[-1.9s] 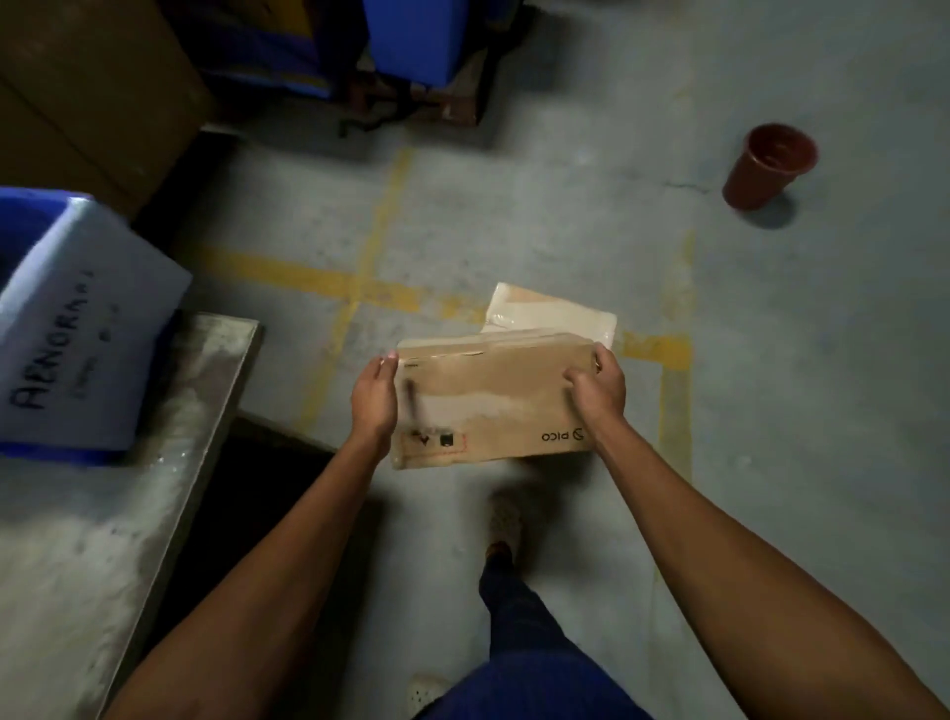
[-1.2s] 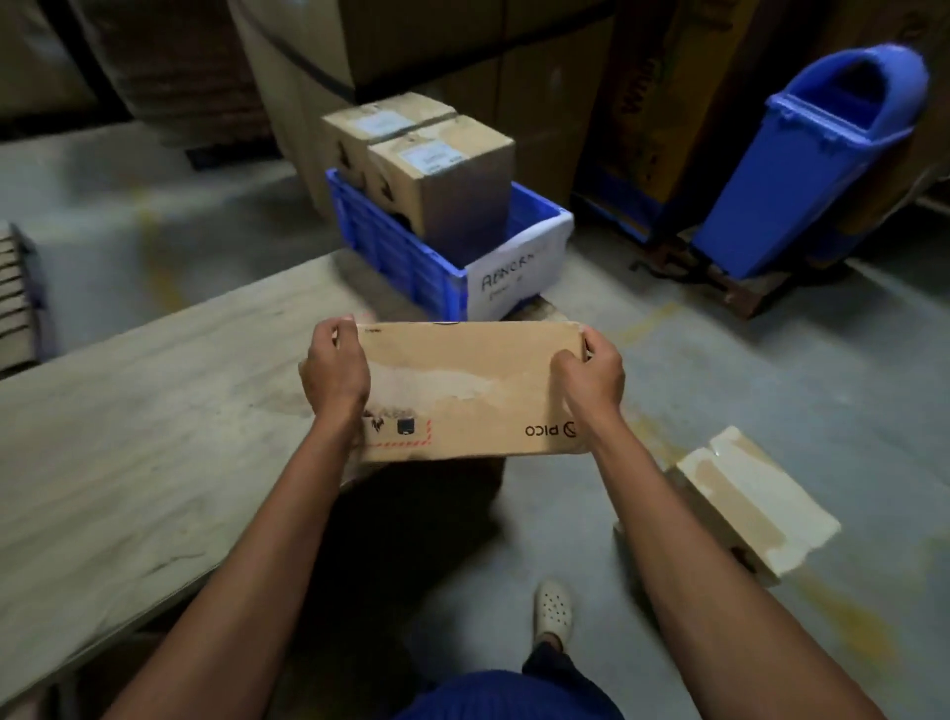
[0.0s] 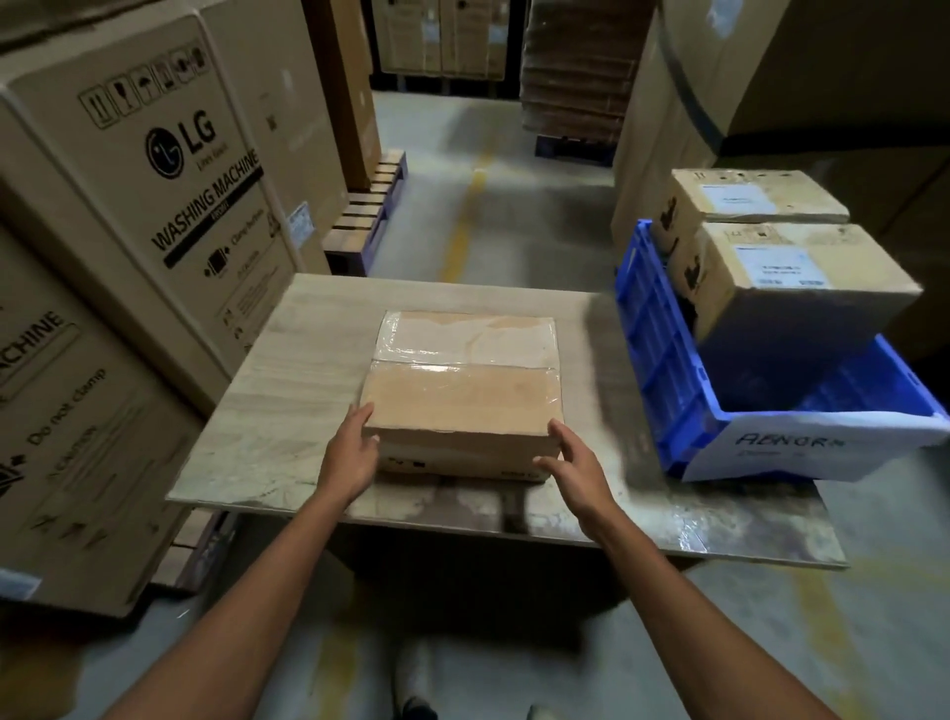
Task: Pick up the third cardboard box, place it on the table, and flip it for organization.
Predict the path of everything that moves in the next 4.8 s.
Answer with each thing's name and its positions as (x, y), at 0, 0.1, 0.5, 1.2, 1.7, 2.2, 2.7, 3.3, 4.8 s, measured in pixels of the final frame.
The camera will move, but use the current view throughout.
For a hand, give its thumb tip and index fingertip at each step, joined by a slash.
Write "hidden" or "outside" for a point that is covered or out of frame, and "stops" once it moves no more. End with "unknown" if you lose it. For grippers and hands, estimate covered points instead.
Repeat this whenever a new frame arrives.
taped brown PICO cardboard box: (465, 393) (454, 388) (435, 376) (435, 376) (435, 376) (435, 376) (435, 376) (433, 379) (422, 341)
left hand: (374, 438)/(372, 405) (367, 431)/(362, 398) (372, 402)/(379, 381) (408, 380)/(410, 354) (458, 349)/(462, 323) (437, 341)/(434, 310) (405, 405)/(421, 328) (402, 370)/(389, 331) (378, 345)/(379, 332)
right hand: (535, 464)/(550, 422) (524, 456)/(540, 417) (448, 423)/(463, 389) (408, 387)/(435, 371) (451, 363)/(479, 329) (429, 364)/(458, 320) (451, 412)/(445, 332) (450, 396)/(490, 348) (397, 349)/(415, 328)

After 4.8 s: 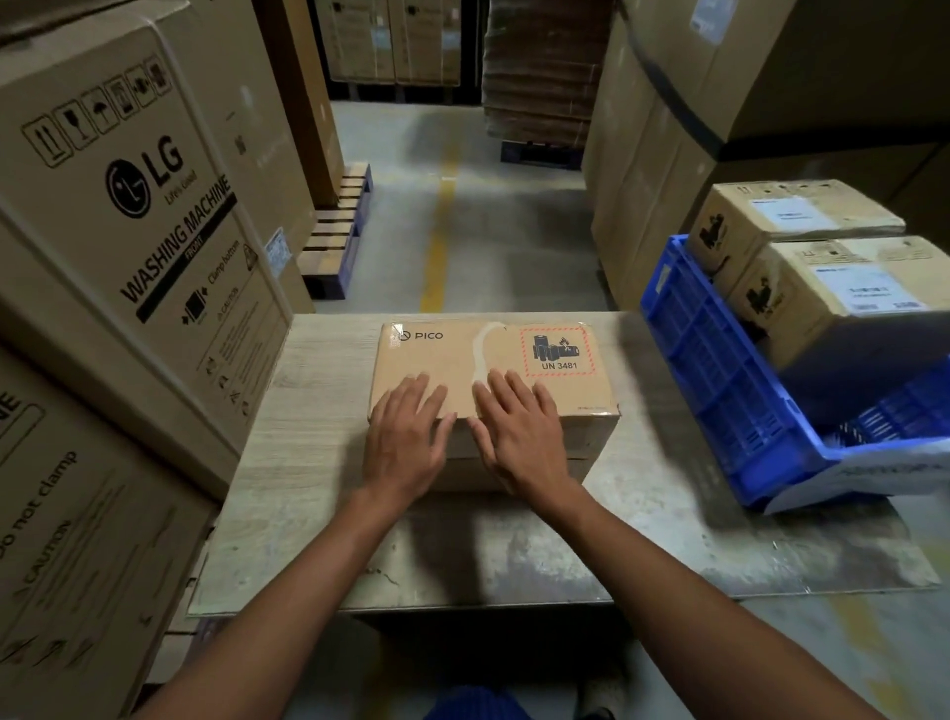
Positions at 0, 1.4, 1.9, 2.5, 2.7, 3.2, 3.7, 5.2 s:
taped brown PICO cardboard box: (493, 401) (489, 399) (493, 399) (504, 402) (504, 415) (506, 427) stops
left hand: (448, 413)/(440, 394) (492, 382)/(475, 334) (435, 345)/(390, 322) (399, 330)/(394, 328) (416, 377)/(392, 384) (427, 455)/(405, 426) (456, 467)/(454, 465) (523, 393)/(525, 370)
right hand: (472, 416)/(481, 385) (529, 384)/(553, 338) (542, 365)/(586, 332) (602, 335)/(623, 348) (597, 387)/(624, 387) (588, 450)/(620, 448) (477, 481)/(477, 451) (525, 401)/(534, 366)

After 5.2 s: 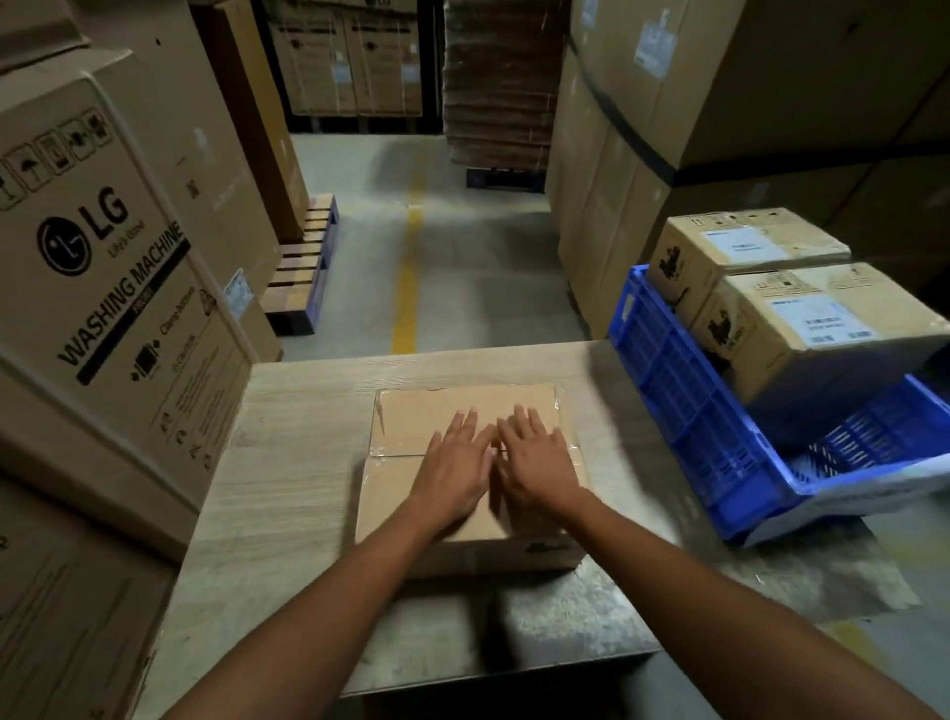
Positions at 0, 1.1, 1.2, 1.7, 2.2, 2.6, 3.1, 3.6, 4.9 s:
left hand: (491, 445)/(492, 419) (526, 496)/(524, 476) (533, 487)/(533, 452) (530, 436)/(530, 404) (525, 438)/(517, 408) (404, 402)/(361, 385) (370, 429)/(346, 431) (389, 483)/(398, 468) (501, 421)/(496, 391)
right hand: (494, 453)/(502, 413) (540, 492)/(544, 479) (540, 485)/(546, 457) (533, 443)/(540, 409) (535, 446)/(545, 411) (533, 425)/(563, 389) (558, 412)/(582, 411) (441, 478)/(443, 454) (502, 433)/(497, 396)

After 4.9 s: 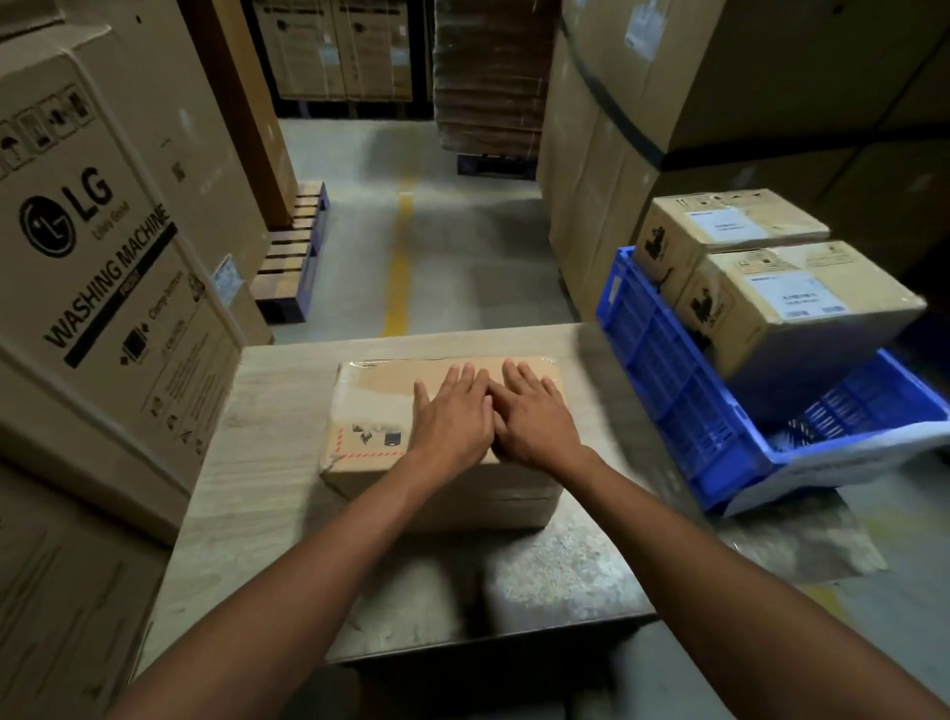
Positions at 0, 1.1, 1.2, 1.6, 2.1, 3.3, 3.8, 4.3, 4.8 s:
taped brown PICO cardboard box: (450, 439) (450, 439) (450, 439) (453, 444) (453, 446) (464, 419) (475, 424) (474, 419) (480, 417)
left hand: (488, 394)/(483, 367) (454, 406)/(439, 365) (430, 391)/(384, 355) (397, 382)/(351, 369) (394, 478)/(364, 482) (406, 431)/(393, 418) (397, 395)/(419, 396) (435, 414)/(431, 383) (470, 431)/(464, 416)
right hand: (489, 406)/(484, 372) (471, 414)/(498, 368) (476, 412)/(518, 366) (516, 390)/(568, 353) (519, 461)/(547, 459) (527, 400)/(544, 367) (431, 403)/(443, 385) (484, 414)/(497, 397) (495, 432)/(504, 421)

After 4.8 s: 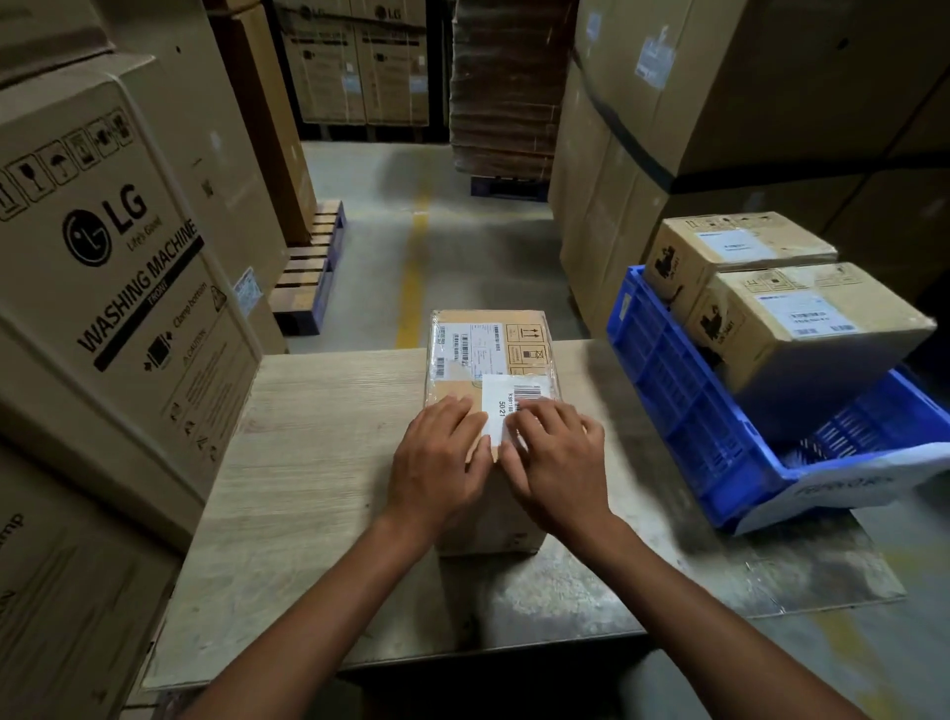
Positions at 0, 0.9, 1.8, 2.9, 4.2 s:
taped brown PICO cardboard box: (491, 426) (491, 426) (485, 451) (484, 446) (485, 437)
left hand: (484, 436)/(478, 423) (482, 352)/(481, 330) (352, 371)/(408, 379) (365, 334)/(417, 360) (460, 449)/(462, 418)
right hand: (508, 439)/(516, 428) (484, 370)/(490, 335) (605, 367)/(548, 392) (602, 353)/(542, 376) (502, 457)/(507, 435)

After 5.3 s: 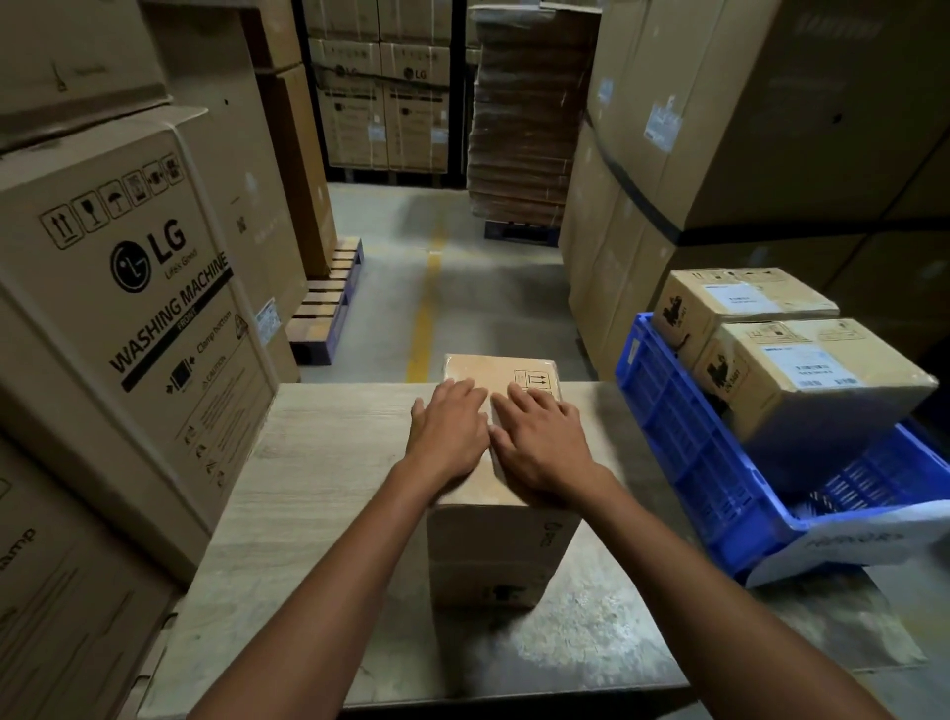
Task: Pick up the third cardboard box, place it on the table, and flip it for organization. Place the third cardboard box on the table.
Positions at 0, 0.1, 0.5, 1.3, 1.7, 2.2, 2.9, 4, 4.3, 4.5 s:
taped brown PICO cardboard box: (502, 475) (500, 476) (531, 472) (534, 495) (470, 477) (338, 410) (316, 373) hidden hidden hidden
left hand: (481, 407)/(484, 382) (475, 402)/(474, 372) (490, 393)/(482, 374) (558, 485)/(545, 453) (428, 487)/(410, 456) (297, 409)/(299, 393) (301, 375)/(304, 358) outside outside outside
right hand: (491, 419)/(496, 393) (479, 424)/(495, 395) (519, 437)/(525, 399) (619, 491)/(614, 486) (502, 483)/(513, 444) (370, 408)/(389, 384) (354, 373)/(378, 352) outside outside unknown

